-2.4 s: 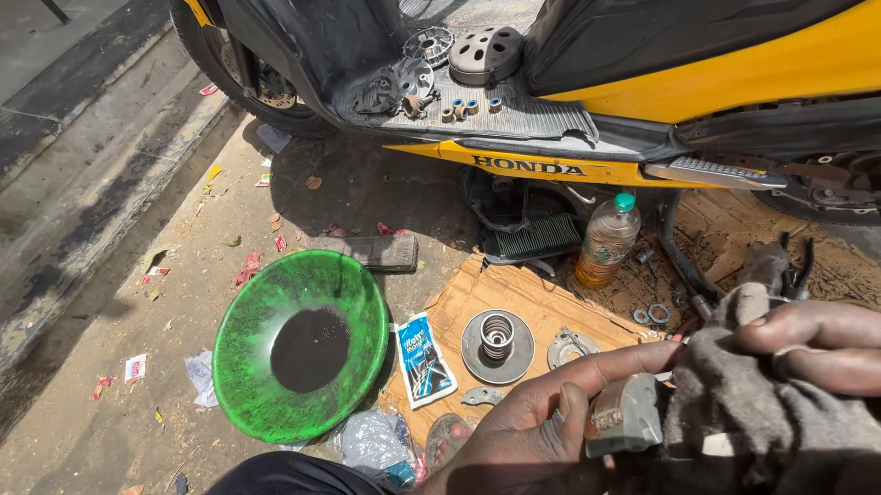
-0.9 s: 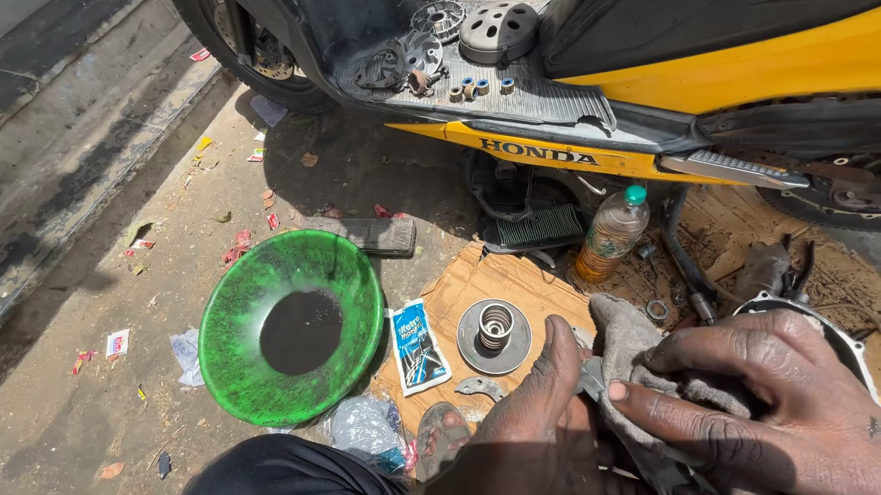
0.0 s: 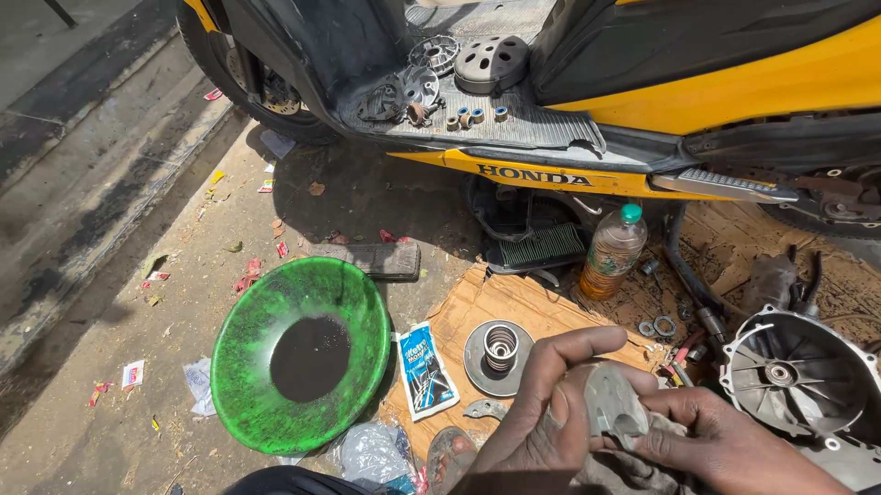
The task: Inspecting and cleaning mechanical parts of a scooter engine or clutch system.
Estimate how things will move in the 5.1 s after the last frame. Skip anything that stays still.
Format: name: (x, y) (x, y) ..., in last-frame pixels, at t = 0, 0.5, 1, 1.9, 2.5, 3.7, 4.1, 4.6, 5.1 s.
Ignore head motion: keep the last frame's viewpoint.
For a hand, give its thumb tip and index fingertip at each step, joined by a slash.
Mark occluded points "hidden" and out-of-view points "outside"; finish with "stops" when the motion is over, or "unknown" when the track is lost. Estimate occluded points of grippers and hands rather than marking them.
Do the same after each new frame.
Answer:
curved metal clutch shoe: (610, 401) (618, 404) (628, 406) (550, 411) stops
grey cleaning rag: (636, 465) hidden hidden hidden outside (551, 489) stops
round clutch drive plate with three pins: (576, 365) (576, 365) (576, 365) (576, 365) (576, 365) (576, 365) (576, 365) (566, 346) (433, 326)
left hand: (567, 381)/(612, 342) (728, 402)/(732, 351) (681, 469)/(614, 283) (411, 338)/(416, 295) (499, 408)/(479, 339) (463, 375)/(426, 307) (488, 388)/(457, 319) (468, 316)/(431, 276) (391, 262)/(457, 269)

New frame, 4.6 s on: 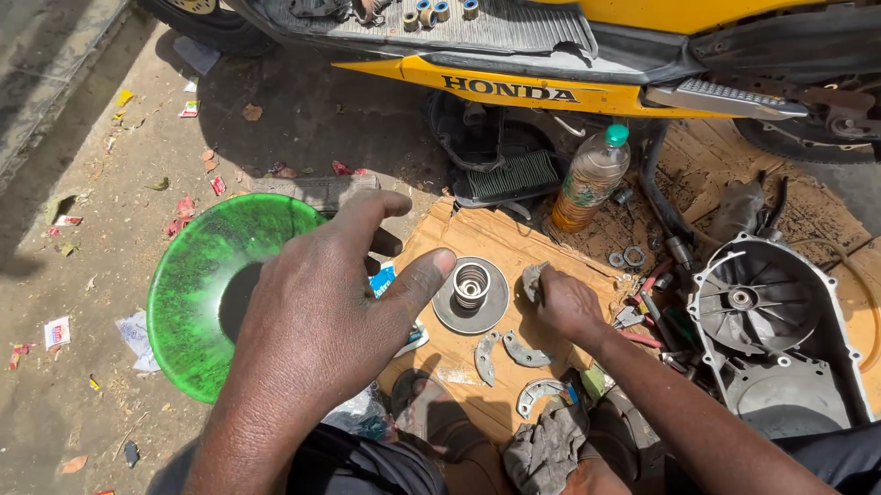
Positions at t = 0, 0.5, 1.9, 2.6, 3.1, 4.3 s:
round clutch drive plate with three pins: (535, 282) (339, 269) (419, 130) (516, 157) (411, 164) (327, 103)
blue and white grease sachet: (392, 302) hidden (637, 319) (707, 359) (550, 302) (550, 302)
left hand: (447, 264)/(394, 212) (338, 194)/(424, 202) (337, 46)/(387, 68) (421, 80)/(449, 93) (367, 89)/(449, 93) (460, 103)/(500, 120)
right hand: (536, 298)/(545, 292) (462, 275)/(454, 286) (645, 295)/(647, 272) (727, 328)/(690, 289) (568, 254)/(580, 197) (587, 269)/(573, 222)

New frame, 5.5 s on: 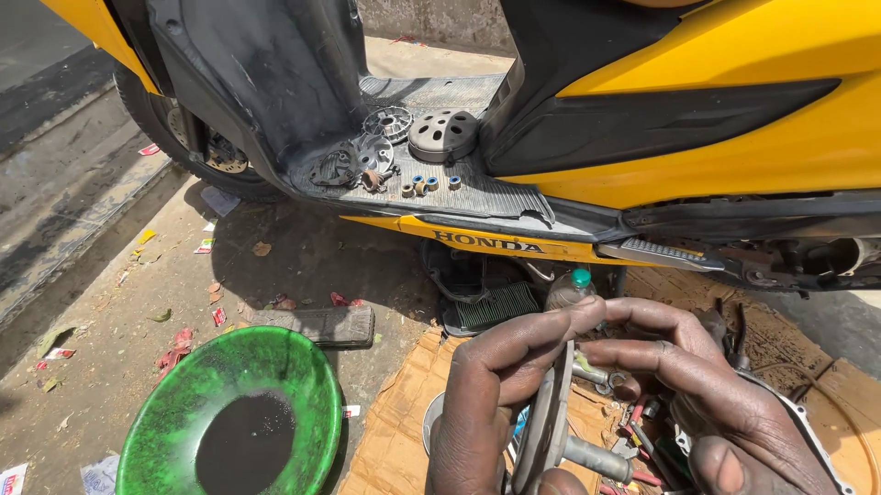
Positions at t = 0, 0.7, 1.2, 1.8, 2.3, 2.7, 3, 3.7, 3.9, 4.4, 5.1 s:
round clutch drive plate with three pins: (548, 419) (520, 416) (532, 376) (515, 411) (488, 426) (482, 411) (487, 417) (482, 430) (494, 448) (507, 413) (505, 438)
left hand: (565, 443)/(556, 315) (455, 336)/(511, 321) (509, 364)/(532, 326) (473, 355)/(503, 332) (380, 356)/(462, 324) (400, 380)/(448, 325) (395, 373)/(456, 327) (449, 493)/(494, 338) outside/(503, 347) (446, 445)/(507, 356) (487, 491)/(509, 354)
right hand: (693, 418)/(599, 340) (623, 462)/(623, 410) (579, 491)/(583, 387) (621, 469)/(620, 396) (640, 449)/(557, 376) (646, 437)/(539, 379) (633, 410)/(611, 357) (566, 466)/(550, 376) (646, 419)/(595, 362) (581, 450)/(565, 406) (685, 366)/(618, 343)

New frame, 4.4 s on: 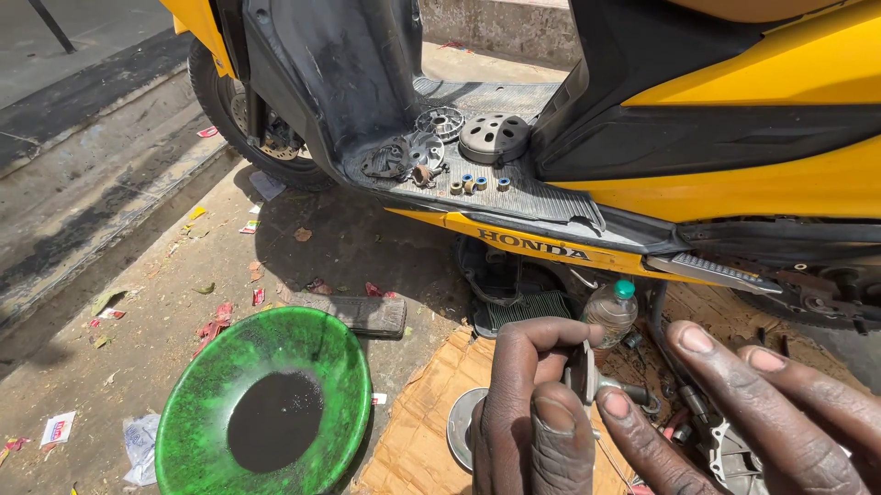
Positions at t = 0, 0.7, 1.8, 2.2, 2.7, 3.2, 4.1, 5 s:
round clutch drive plate with three pins: (584, 378) (588, 397) (594, 428) (581, 376) (565, 420) (574, 433) (537, 395) (566, 419)
left hand: (545, 390)/(572, 333) (593, 427)/(579, 328) (500, 336)/(572, 341) (553, 386)/(562, 336) (561, 369)/(552, 332) (612, 401)/(572, 350) (475, 312)/(513, 333) (457, 325)/(537, 344)
right hand: (638, 430)/(626, 386) (745, 363)/(672, 337) (677, 382)/(602, 350) (598, 431)/(611, 348) (723, 422)/(697, 383) (706, 467)/(702, 441) (719, 416)/(691, 346) (659, 438)/(664, 364)

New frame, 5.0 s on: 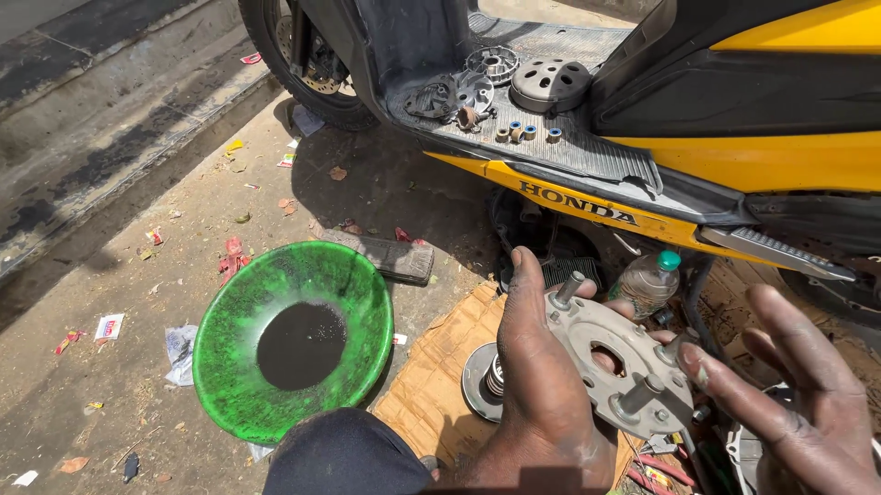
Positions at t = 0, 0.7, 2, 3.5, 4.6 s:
round clutch drive plate with three pins: (615, 364) (607, 345) (619, 321) (646, 353) (638, 360)
left hand: (511, 259)/(590, 290) (514, 262)/(570, 261) (689, 379)/(699, 351) (640, 295)/(646, 277) (544, 256)/(617, 258)
right hand: (703, 403)/(720, 330) (689, 437)/(675, 367) (661, 394)/(713, 320) (856, 436)/(783, 296) (756, 445)/(740, 336)

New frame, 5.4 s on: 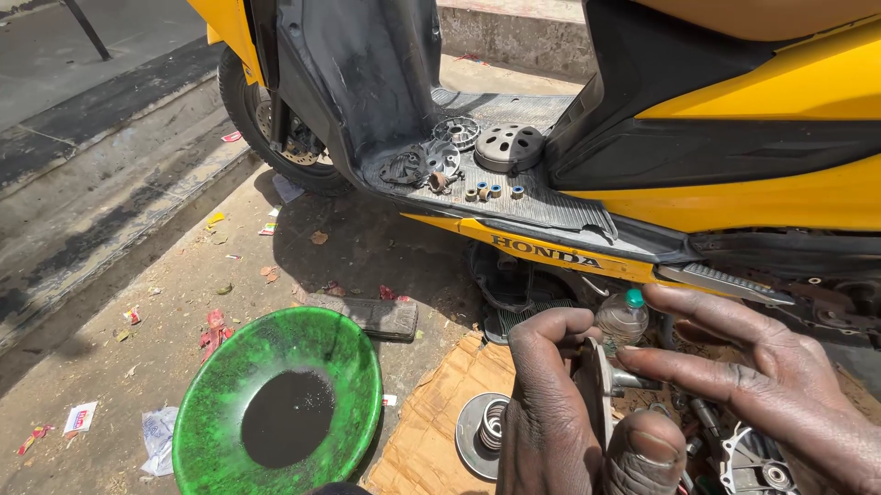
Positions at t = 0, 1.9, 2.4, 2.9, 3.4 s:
round clutch drive plate with three pins: (597, 392) (533, 399) (508, 377) (522, 391) (545, 393)
left hand: (652, 415)/(575, 318) (433, 338)/(492, 309) (512, 385)/(529, 308) (516, 407)/(537, 324) (558, 408)/(562, 329)

